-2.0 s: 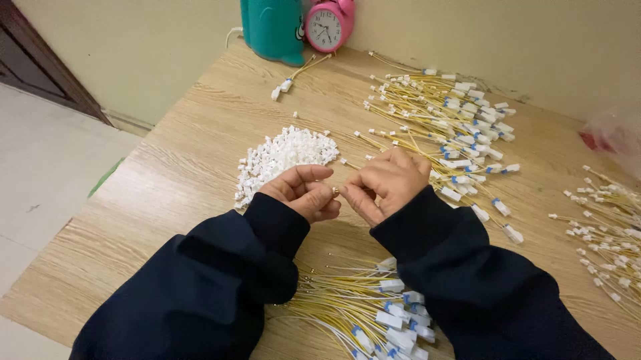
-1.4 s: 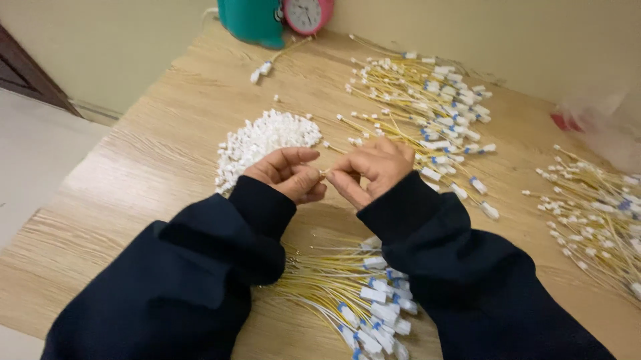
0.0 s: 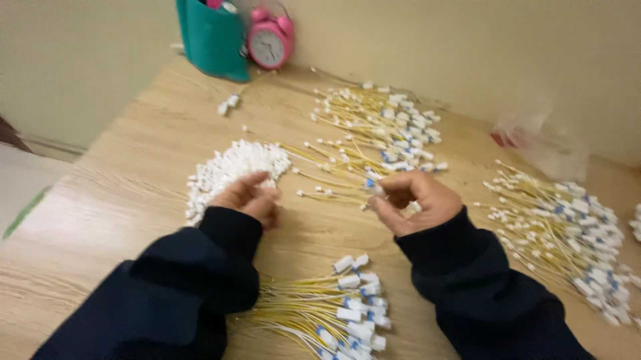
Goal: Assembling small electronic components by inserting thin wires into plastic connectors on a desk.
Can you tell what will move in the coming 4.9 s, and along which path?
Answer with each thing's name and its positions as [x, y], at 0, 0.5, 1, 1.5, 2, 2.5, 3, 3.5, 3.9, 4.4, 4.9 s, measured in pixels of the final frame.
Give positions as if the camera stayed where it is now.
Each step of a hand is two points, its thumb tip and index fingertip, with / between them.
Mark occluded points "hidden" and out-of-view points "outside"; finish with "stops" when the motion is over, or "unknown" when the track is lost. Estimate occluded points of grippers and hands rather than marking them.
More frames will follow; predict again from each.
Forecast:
yellow and white wire pair with plug: [320, 178] [263, 184] [310, 191] [300, 185] [306, 185] [302, 198] [304, 198] [303, 199] [306, 196] [304, 199] [303, 201]
small white plastic connector: hidden hidden hidden hidden hidden hidden [266, 201] [274, 193] [282, 187] [286, 192] [285, 192]
left hand: [277, 192]/[268, 176] [292, 189]/[293, 192] [268, 171]/[269, 180] [285, 185]/[281, 183] [264, 188]/[252, 161] [252, 208]/[257, 201] [258, 204]/[261, 197] [281, 196]/[279, 193] [277, 182]/[282, 182] [283, 186]/[288, 186] [282, 186]/[287, 187]
right hand: [373, 200]/[383, 181] [309, 200]/[310, 194] [361, 211]/[365, 199] [289, 189]/[288, 190] [301, 175]/[305, 188] [306, 197]/[307, 200] [307, 198]/[307, 199] [306, 199]/[306, 200] [308, 193]/[307, 196] [308, 194]/[309, 200] [307, 195]/[308, 203]

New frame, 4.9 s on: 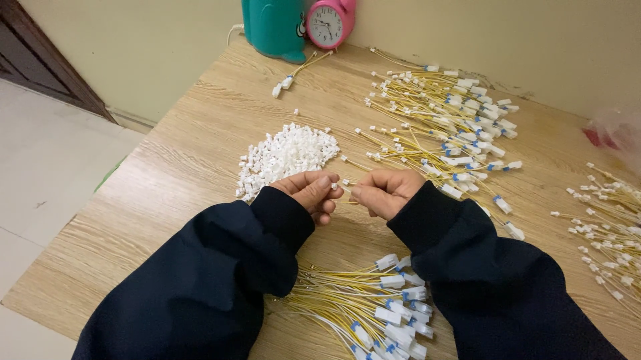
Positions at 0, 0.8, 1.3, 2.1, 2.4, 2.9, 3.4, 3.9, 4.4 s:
yellow and white wire pair with plug: [352, 197] [351, 198] [351, 197] [350, 196] [361, 196] [344, 191] [341, 199] [342, 187] [343, 189]
right hand: [356, 191]/[356, 200] [356, 192]/[357, 201] [356, 196]/[355, 202] [353, 194]/[353, 198] [348, 194]/[348, 197] [343, 189]/[343, 187] [336, 223]/[334, 215] [350, 184]/[353, 187] [352, 186]/[356, 188]

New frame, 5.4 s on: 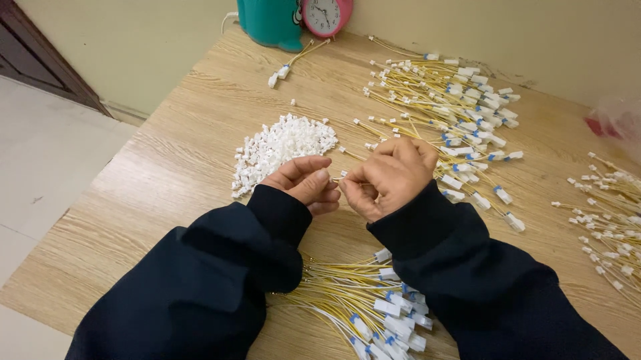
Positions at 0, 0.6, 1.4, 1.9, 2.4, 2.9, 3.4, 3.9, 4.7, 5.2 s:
yellow and white wire pair with plug: [340, 181] [337, 181] [397, 191] [397, 191] [397, 191] [397, 191] [397, 191] [397, 191] hidden hidden
yellow and white wire pair with plug: hidden hidden [364, 251] [390, 183] [361, 194] [367, 197] [376, 196] [364, 204] [350, 188] [358, 183]
small white plastic connector: [330, 179] [330, 180] [360, 188] [360, 188] [360, 188] [360, 188] [360, 188] [360, 188] hidden hidden
left hand: [324, 174]/[327, 164] [324, 175]/[326, 166] [351, 307]/[356, 271] [344, 289]/[348, 275] [376, 201]/[374, 179] [303, 191]/[304, 187] [315, 204]/[314, 205] [300, 195]/[303, 196] [293, 166]/[294, 149] [315, 190]/[314, 187]
right hand: [344, 178]/[352, 186] [341, 177]/[347, 178] [379, 246]/[376, 238] [437, 187]/[440, 174] [395, 199]/[394, 216] [436, 208]/[438, 217] [450, 205]/[445, 205] [436, 224]/[432, 224] [347, 183]/[349, 187] [359, 182]/[359, 182]

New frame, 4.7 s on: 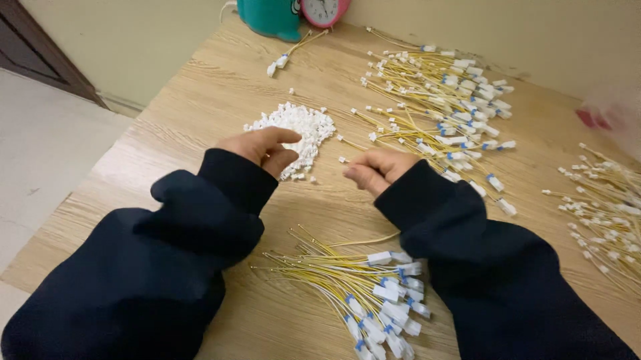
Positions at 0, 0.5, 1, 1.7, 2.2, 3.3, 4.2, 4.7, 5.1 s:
yellow and white wire pair with plug: [348, 174] [353, 169] [353, 172] [351, 177] [347, 182] [366, 191] [347, 183] stops
small white plastic connector: hidden hidden [337, 164] [333, 173] [333, 175] [339, 185] [331, 177] stops
left hand: [292, 152]/[294, 135] [314, 177]/[312, 174] [332, 168]/[341, 151] [331, 176]/[335, 166] [331, 177]/[335, 170] [337, 184]/[339, 176] [329, 177]/[333, 174] stops
right hand: [345, 168]/[347, 173] [356, 167]/[357, 167] [353, 174]/[354, 176] [352, 178]/[352, 180] [351, 182]/[351, 179] [348, 182]/[349, 186] [347, 186]/[347, 184] [346, 179]/[346, 175] [346, 171]/[353, 179]

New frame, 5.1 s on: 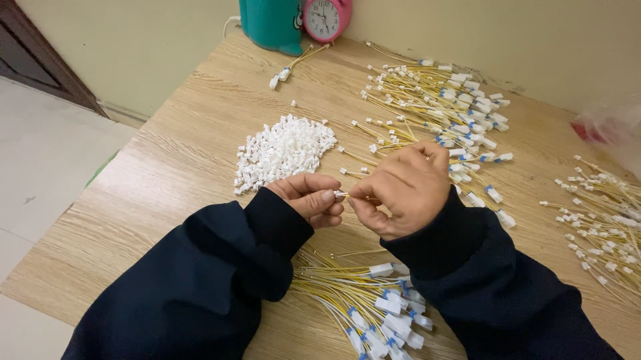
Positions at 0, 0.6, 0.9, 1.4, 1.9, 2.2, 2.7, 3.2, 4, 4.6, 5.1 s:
yellow and white wire pair with plug: [350, 196] [349, 196] [349, 197] [349, 198] [348, 200] [347, 200] [395, 188] [395, 188] hidden hidden hidden
yellow and white wire pair with plug: [364, 252] [364, 252] [364, 252] [364, 252] [364, 252] [364, 252] [364, 252] [390, 222] [294, 166] [337, 203] [337, 185]
small white plastic connector: [335, 193] [335, 193] [335, 194] [336, 195] [337, 198] [340, 198] [361, 190] [361, 190] hidden hidden hidden
left hand: [332, 195]/[336, 187] [332, 195]/[336, 188] [333, 195]/[337, 189] [332, 196]/[337, 190] [334, 199]/[337, 193] [336, 199]/[339, 192] [330, 189]/[327, 168] [323, 175]/[316, 155] [343, 189]/[337, 191] [318, 172]/[315, 172] [327, 187]/[322, 182]
right hand: [352, 189]/[359, 196] [354, 189]/[357, 202] [357, 187]/[361, 202] [358, 185]/[363, 203] [356, 190]/[362, 206] [351, 190]/[357, 201] [408, 179]/[406, 154] [424, 220]/[425, 213] [344, 204]/[345, 196] [388, 219]/[386, 196] [340, 176]/[342, 187]

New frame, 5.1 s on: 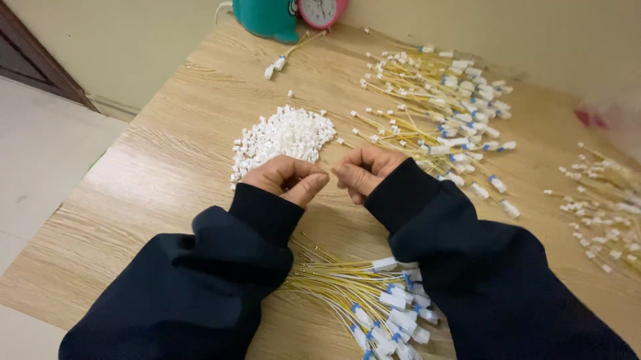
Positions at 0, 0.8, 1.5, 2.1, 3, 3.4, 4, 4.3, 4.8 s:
yellow and white wire pair with plug: [334, 173] [357, 176] [372, 183] [353, 180] [364, 178] [367, 177] [368, 182] [366, 185] [364, 187]
small white plastic connector: hidden [311, 176] [333, 164] [332, 174] [333, 177] [335, 181] [338, 182] [340, 187] [338, 188]
left hand: [324, 176]/[318, 171] [312, 180]/[305, 165] [330, 165]/[333, 156] [330, 176]/[335, 170] [332, 183]/[335, 172] [336, 186]/[337, 175] stops
right hand: [337, 165]/[339, 176] [341, 168]/[342, 173] [360, 187]/[361, 183] [358, 184]/[358, 180] [359, 179]/[356, 173] [361, 181]/[360, 176] [356, 186]/[355, 186] [353, 186]/[355, 189] [350, 187]/[351, 190]

